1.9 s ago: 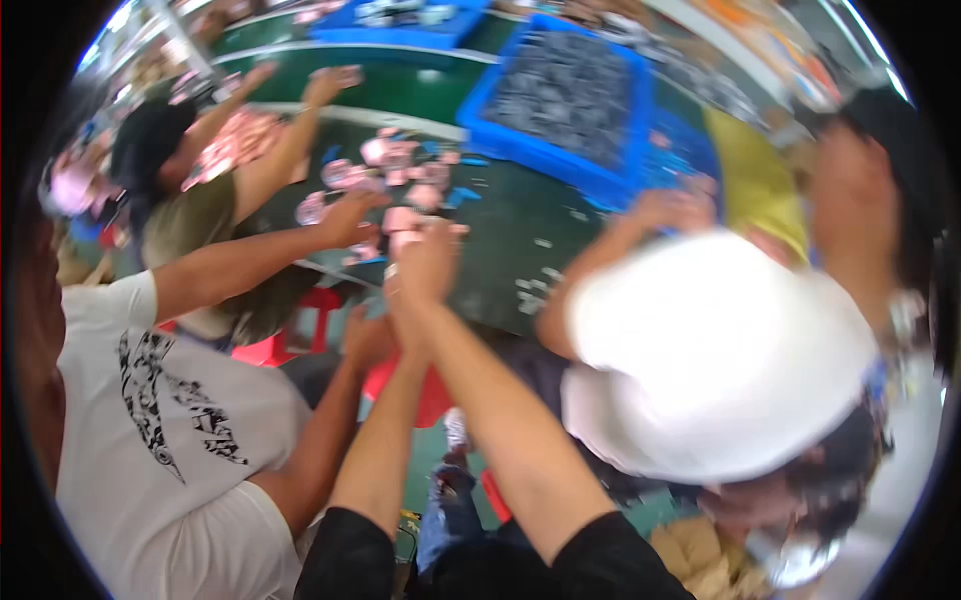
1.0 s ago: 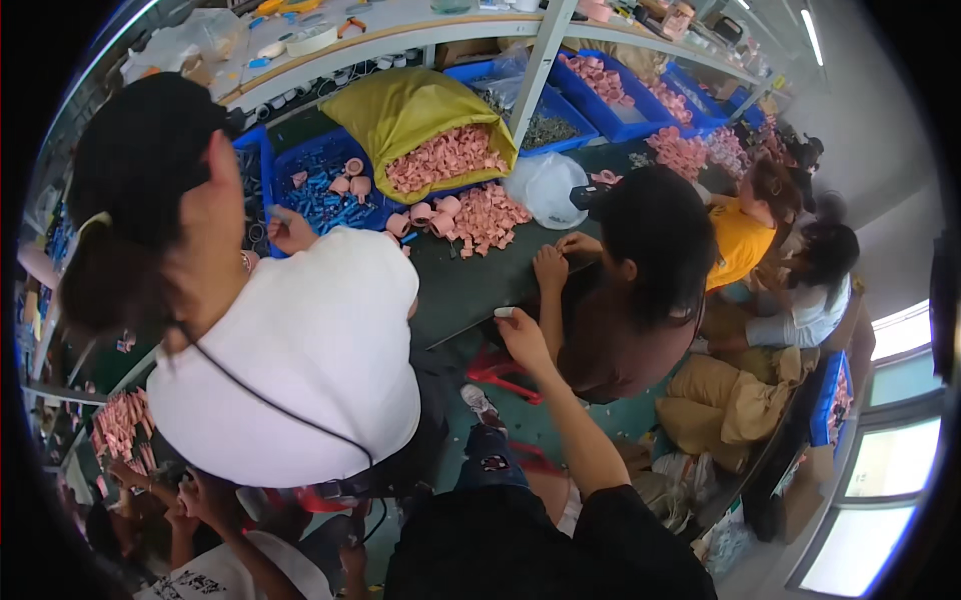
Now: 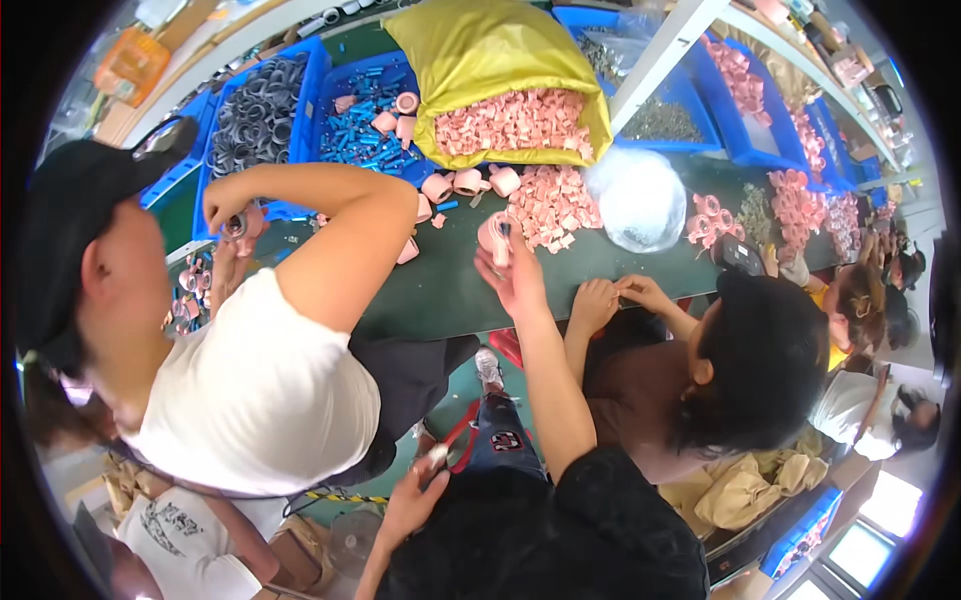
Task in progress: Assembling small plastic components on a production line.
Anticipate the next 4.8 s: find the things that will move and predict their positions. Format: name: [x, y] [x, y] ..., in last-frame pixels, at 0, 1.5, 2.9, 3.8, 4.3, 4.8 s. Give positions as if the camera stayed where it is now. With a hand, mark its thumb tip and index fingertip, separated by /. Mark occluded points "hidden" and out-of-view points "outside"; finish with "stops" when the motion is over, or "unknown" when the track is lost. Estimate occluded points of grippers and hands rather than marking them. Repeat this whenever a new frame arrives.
pink plastic fan housing: [497, 235] [487, 526] [471, 522] [369, 591] [294, 596] outside
blue cylindrical battery: [446, 206] [446, 206] hidden [436, 535] [302, 599] hidden
left hand: [445, 477]/[436, 453] [484, 503]/[496, 491] [444, 493]/[458, 488] [363, 548]/[371, 543] [276, 573]/[283, 567] [254, 581]/[254, 576]
right hand: [515, 227]/[503, 231] [499, 494]/[485, 478] [454, 206]/[459, 200] [450, 524]/[449, 503] [321, 593]/[312, 577] [266, 578]/[257, 567]

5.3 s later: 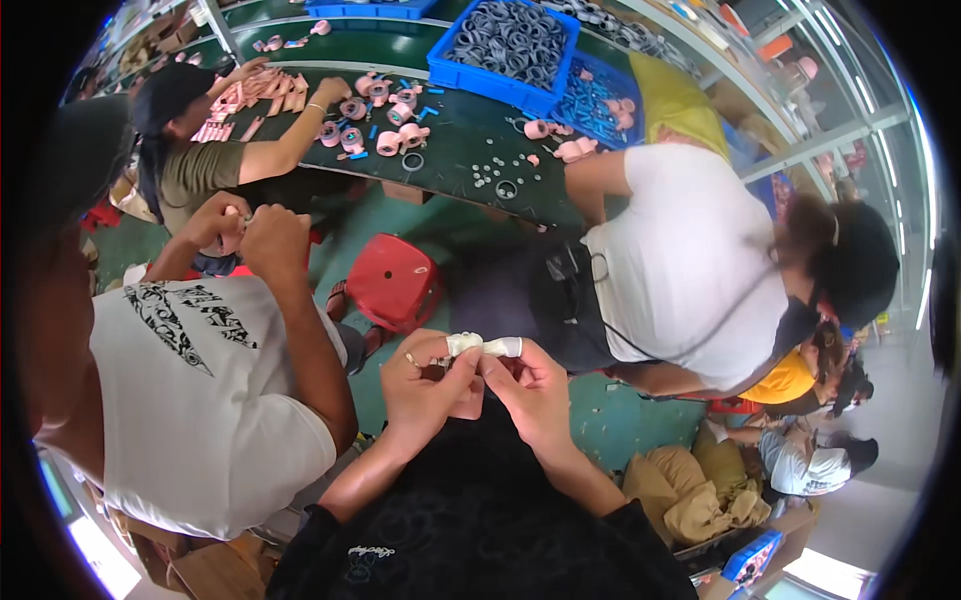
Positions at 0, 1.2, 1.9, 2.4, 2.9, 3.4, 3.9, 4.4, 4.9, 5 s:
pink plastic fan housing: [467, 397] [485, 423] [479, 420] [488, 407] [534, 267] [563, 168] [512, 157] [507, 180] [527, 142] [523, 147]
gray plastic ring: hidden hidden hidden hidden hidden hidden hidden hidden [544, 104] [531, 128]
left hand: [472, 353]/[470, 343] [474, 351]/[493, 350] [496, 361]/[505, 362] [507, 341]/[518, 344] [558, 298]/[545, 272] [559, 154]/[564, 161] [493, 139]/[514, 137] [491, 156]/[497, 163] [534, 119]/[530, 129] [526, 123]/[523, 133]
right hand: [485, 363]/[484, 349] [514, 379]/[515, 368] [509, 380]/[509, 374] [523, 358]/[521, 351] [522, 319]/[525, 296] [607, 209]/[603, 185] [537, 157]/[537, 147] [526, 135]/[524, 126] [568, 124]/[556, 112] [554, 101]/[544, 84]

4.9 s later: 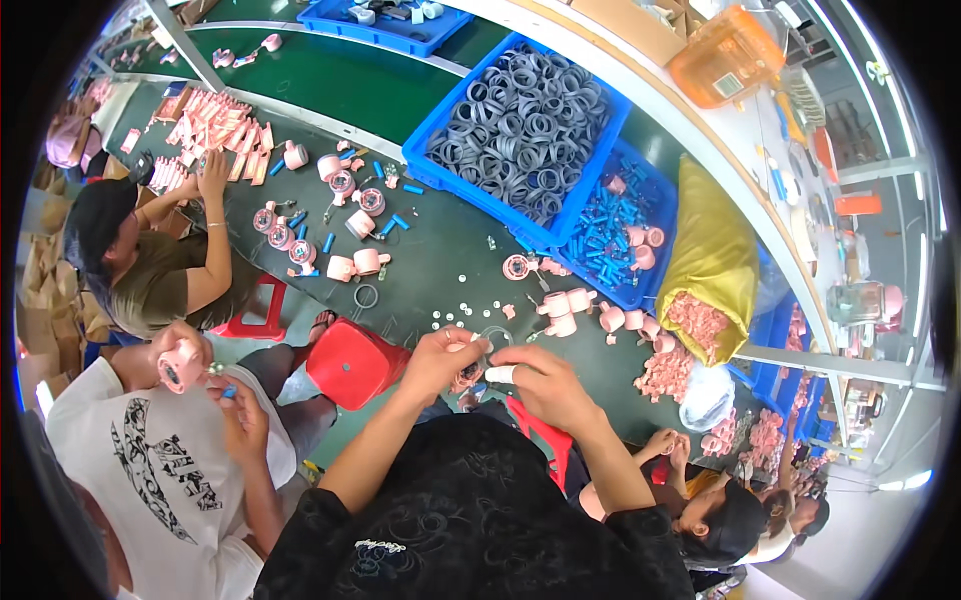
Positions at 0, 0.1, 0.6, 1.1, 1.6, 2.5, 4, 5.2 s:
pink plastic fan housing: [467, 371] [461, 376] [439, 409] [492, 310] [535, 299] stops
blue cylindrical battery: [478, 388] [473, 374] [459, 330] [448, 294] [471, 293] [514, 291] [514, 291] hidden
gray plastic ring: [494, 340] [478, 347] [451, 388] [516, 300] hidden hidden hidden hidden
bunch of gray plastic rings: hidden hidden hidden hidden [523, 191] [508, 183] [455, 239] [446, 240]
left hand: [482, 343]/[478, 346] [472, 344]/[468, 349] [441, 389]/[440, 393] [507, 300]/[501, 299] [540, 297]/[536, 278] [518, 152]/[491, 160] [462, 232]/[453, 235] [449, 224]/[440, 211]
right hand: [516, 379]/[502, 368] [509, 341]/[501, 315] [461, 170]/[478, 130] [484, 173]/[488, 154] [522, 173]/[527, 170] [527, 148]/[519, 170] [478, 229]/[467, 236] [483, 269]/[492, 252]

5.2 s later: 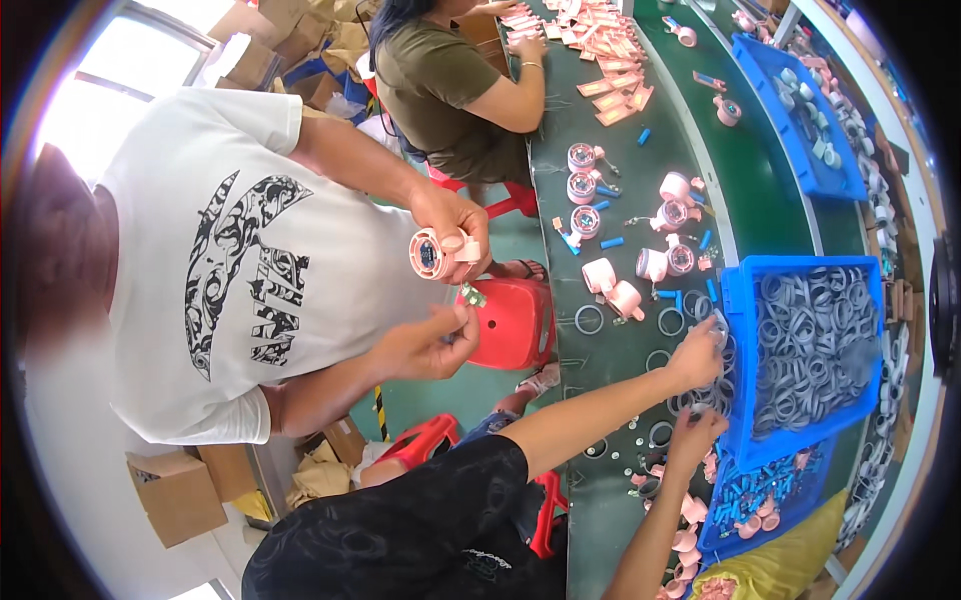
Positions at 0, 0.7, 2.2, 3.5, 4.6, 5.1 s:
pink plastic fan housing: [435, 253] [435, 253] [435, 253] [435, 253] [473, 293] [588, 179]
left hand: [712, 358]/[716, 337] [603, 384]/[611, 365] [593, 441]/[593, 429] [441, 284]/[439, 266] [465, 281]/[482, 266] [593, 170]/[603, 173]
right hand: [682, 411]/[701, 408] [651, 433]/[663, 420] [619, 433]/[623, 421] [588, 442]/[591, 426] [567, 454]/[573, 433] [620, 491]/[627, 478]

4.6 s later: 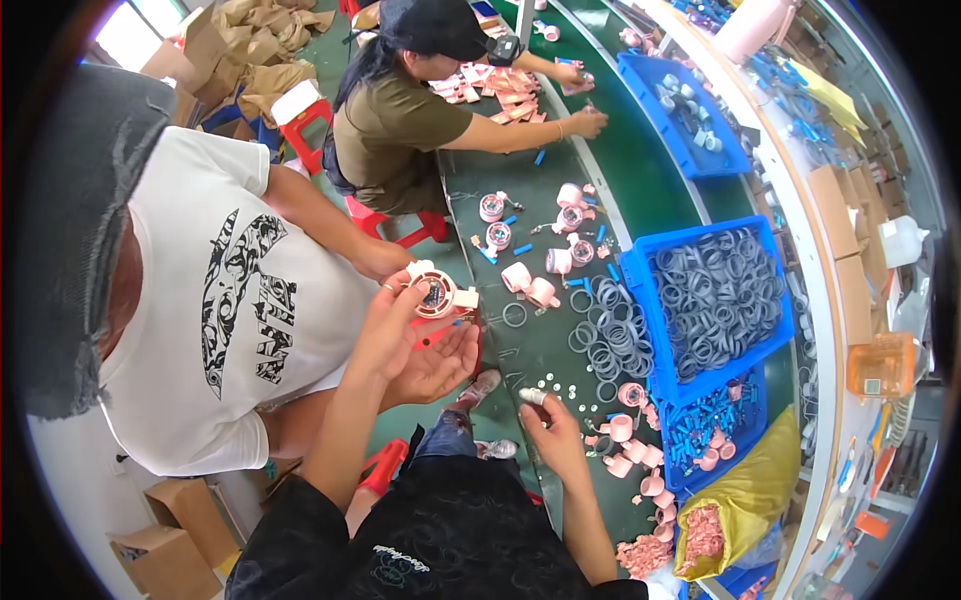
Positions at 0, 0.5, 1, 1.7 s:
pink plastic fan housing: [432, 294] [508, 202] [600, 335] [544, 352]
left hand: [425, 286]/[434, 275] [504, 192]/[512, 194] [579, 312]/[589, 316] [534, 343]/[538, 341]
right hand: [527, 413]/[527, 397] [580, 447]/[582, 437] [600, 461]/[600, 461] [592, 406]/[601, 406]

